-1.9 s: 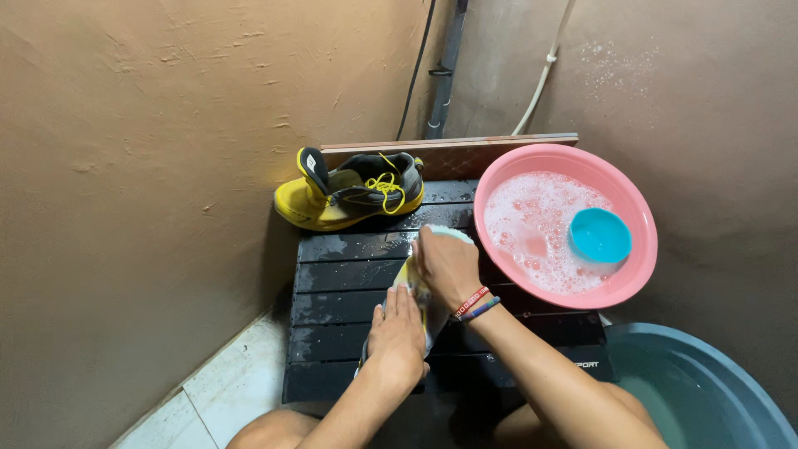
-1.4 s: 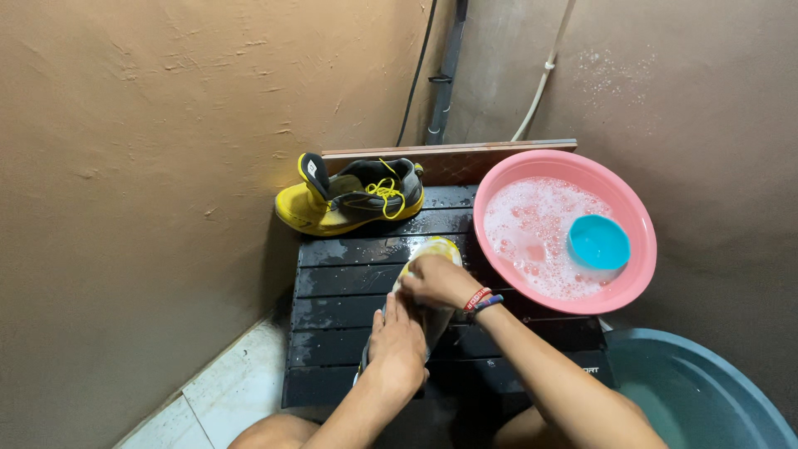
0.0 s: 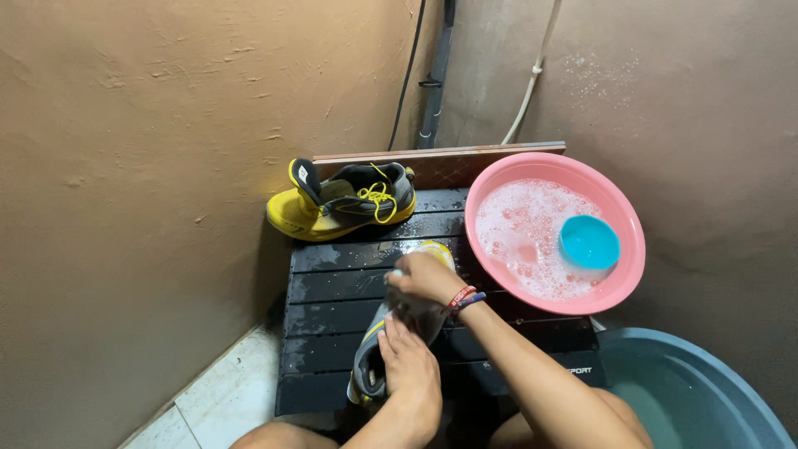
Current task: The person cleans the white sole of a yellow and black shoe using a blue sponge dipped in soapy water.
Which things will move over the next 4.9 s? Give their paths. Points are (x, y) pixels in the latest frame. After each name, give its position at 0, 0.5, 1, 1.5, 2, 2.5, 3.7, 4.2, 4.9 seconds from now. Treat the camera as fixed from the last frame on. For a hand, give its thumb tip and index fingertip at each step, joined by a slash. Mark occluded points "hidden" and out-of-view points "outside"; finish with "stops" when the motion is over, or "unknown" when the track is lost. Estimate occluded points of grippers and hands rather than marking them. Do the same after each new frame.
light blue scrubbing sponge: (399, 277) (433, 245) (401, 293) (428, 233) (429, 249) (421, 257) (426, 250) (416, 320) (426, 259)
left hand: (415, 351)/(404, 328) (412, 346)/(405, 317) (416, 355)/(405, 340) (412, 347)/(405, 317) (409, 346)/(401, 317) (411, 347)/(403, 317) (410, 339)/(404, 312) (405, 381)/(389, 330) (402, 384)/(390, 332)
right hand: (386, 277)/(404, 284) (409, 246)/(424, 257) (392, 296)/(415, 298) (411, 234)/(428, 248) (404, 266)/(418, 277) (406, 273)/(421, 279) (413, 259)/(427, 272) (398, 315)/(425, 317) (415, 264)/(430, 278)

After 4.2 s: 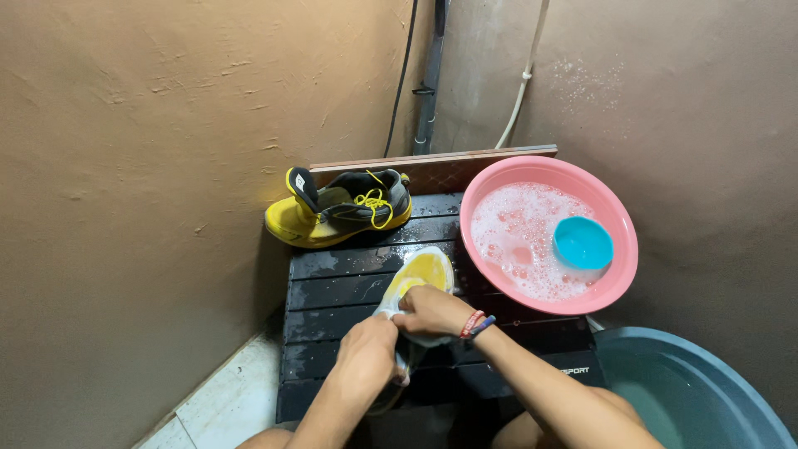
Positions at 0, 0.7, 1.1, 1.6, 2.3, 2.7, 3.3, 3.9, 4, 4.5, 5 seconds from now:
soapy yellow and grey shoe without laces: (403, 324) (404, 324) (398, 331) (393, 328) (401, 340) (397, 333) (391, 329) (398, 326) (396, 325) (396, 323) (387, 318)
light blue scrubbing sponge: (411, 324) (420, 264) (378, 304) (385, 301) (357, 328) (422, 262) (391, 328) (397, 346) (398, 349) (404, 366) (433, 283)
left hand: (400, 385)/(385, 334) (398, 388)/(385, 336) (402, 362)/(394, 351) (409, 365)/(398, 342) (409, 370)/(400, 336) (398, 372)/(366, 322) (392, 397)/(364, 306) (381, 391)/(365, 310) (376, 388)/(363, 311) (370, 377)/(358, 313) (348, 343)/(346, 299)
right hand: (393, 319)/(420, 321) (409, 269)/(425, 282) (373, 307)/(393, 315) (375, 306)/(388, 298) (350, 334)/(366, 335) (387, 284)/(407, 290) (391, 335)/(400, 328) (412, 339)/(427, 332) (407, 345)/(416, 347) (395, 382)/(406, 371) (428, 278)/(441, 291)

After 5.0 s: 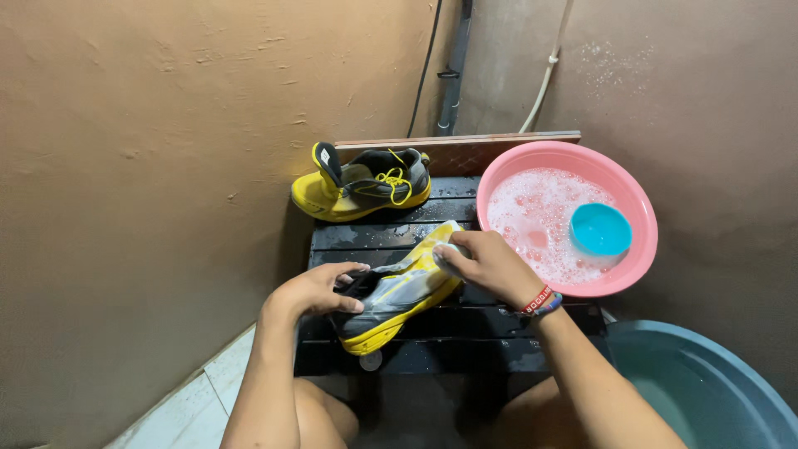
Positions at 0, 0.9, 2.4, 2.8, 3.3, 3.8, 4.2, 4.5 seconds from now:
soapy yellow and grey shoe without laces: (401, 288) (385, 282) (419, 272) (418, 267) (428, 261) (421, 259) stops
light blue scrubbing sponge: (446, 254) (390, 306) (440, 245) (440, 254) (476, 210) (485, 200) (505, 205) (474, 218)
left hand: (364, 308)/(364, 269) (354, 293)/(357, 272) (385, 308)/(393, 291) (382, 303)/(392, 285) (400, 306)/(392, 280) (396, 304)/(377, 277) (400, 300)/(382, 268) (385, 290)/(383, 269)
right hand: (442, 249)/(454, 263) (379, 323)/(391, 313) (425, 260)/(436, 255) (423, 267)/(436, 266) (479, 191)/(480, 207) (497, 179)/(497, 197) (520, 181)/(519, 194) (469, 194)/(476, 213)

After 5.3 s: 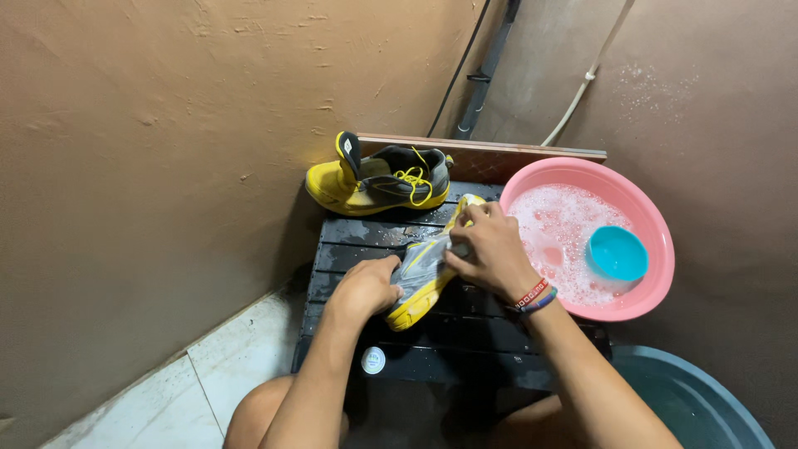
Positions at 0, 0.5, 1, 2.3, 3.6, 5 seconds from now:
light blue scrubbing sponge: (459, 243) (447, 262) (409, 292) hidden (438, 288) (452, 256)
left hand: (398, 290)/(398, 267) (396, 289)/(395, 267) (395, 288)/(398, 269) (400, 286)/(403, 276) (397, 276)/(399, 271) (411, 330)/(425, 254)
right hand: (444, 256)/(458, 250) (434, 281)/(444, 267) (405, 328)/(408, 309) (383, 364)/(394, 350) (420, 301)/(438, 293) (437, 275)/(446, 253)

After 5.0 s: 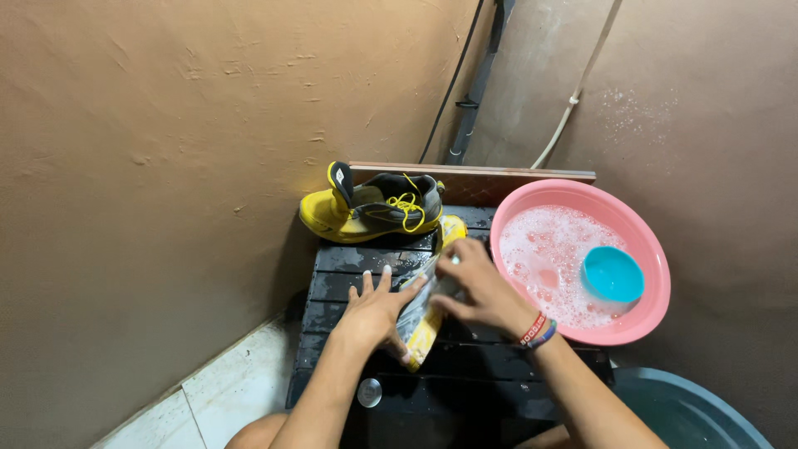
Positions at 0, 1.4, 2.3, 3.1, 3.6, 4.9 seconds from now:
soapy yellow and grey shoe without laces: (425, 297) (423, 296) (427, 278) (424, 277) (432, 288) (419, 323)
light blue scrubbing sponge: (446, 282) (441, 315) (428, 332) (424, 324) (427, 353) (437, 312)
left hand: (406, 359)/(420, 280) (406, 360)/(417, 278) (402, 352)/(420, 298) (401, 356)/(413, 286) (405, 342)/(421, 279) (427, 345)/(419, 317)
right hand: (432, 302)/(440, 279) (436, 339)/(437, 321) (424, 355)/(419, 333) (423, 345)/(410, 319) (427, 387)/(410, 354) (422, 343)/(430, 308)

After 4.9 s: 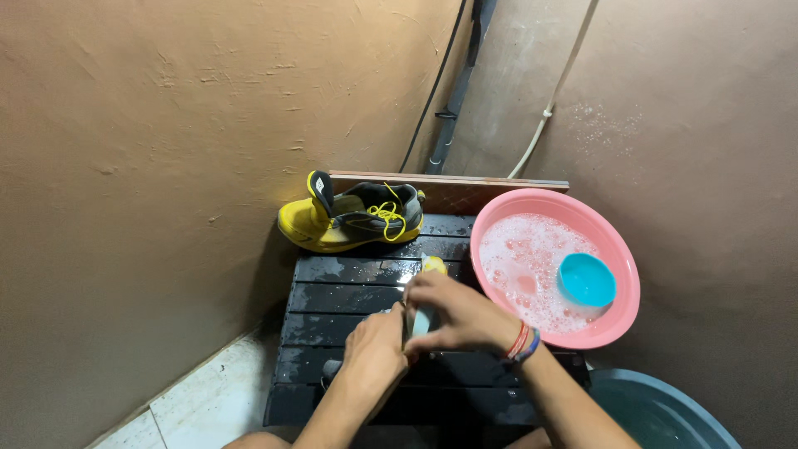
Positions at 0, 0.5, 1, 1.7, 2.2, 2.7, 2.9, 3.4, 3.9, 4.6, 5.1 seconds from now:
soapy yellow and grey shoe without laces: (401, 332) (405, 321) (412, 330) (407, 330) (407, 334) (414, 344) (418, 332) (403, 319) (395, 344) (360, 353) (346, 357)
light blue scrubbing sponge: (420, 321) (444, 269) (442, 265) (444, 264) (425, 296) (423, 313) (444, 268) (471, 259) (448, 281) (430, 299) (432, 294)
left hand: (410, 354)/(402, 325) (408, 353)/(412, 321) (412, 362)/(410, 318) (415, 364)/(397, 326) (417, 366)/(399, 326) (432, 373)/(402, 340) (425, 372)/(401, 334) (422, 340)/(411, 310) (388, 364)/(396, 343) (380, 372)/(384, 337) (388, 383)/(383, 333)
right hand: (405, 353)/(413, 317) (422, 277)/(441, 268) (420, 272)/(442, 265) (422, 268)/(443, 263) (405, 306)/(422, 296) (410, 333)/(420, 317) (421, 276)/(439, 264) (456, 249)/(474, 258) (427, 287)/(444, 278) (417, 302)/(429, 296) (415, 291)/(437, 291)

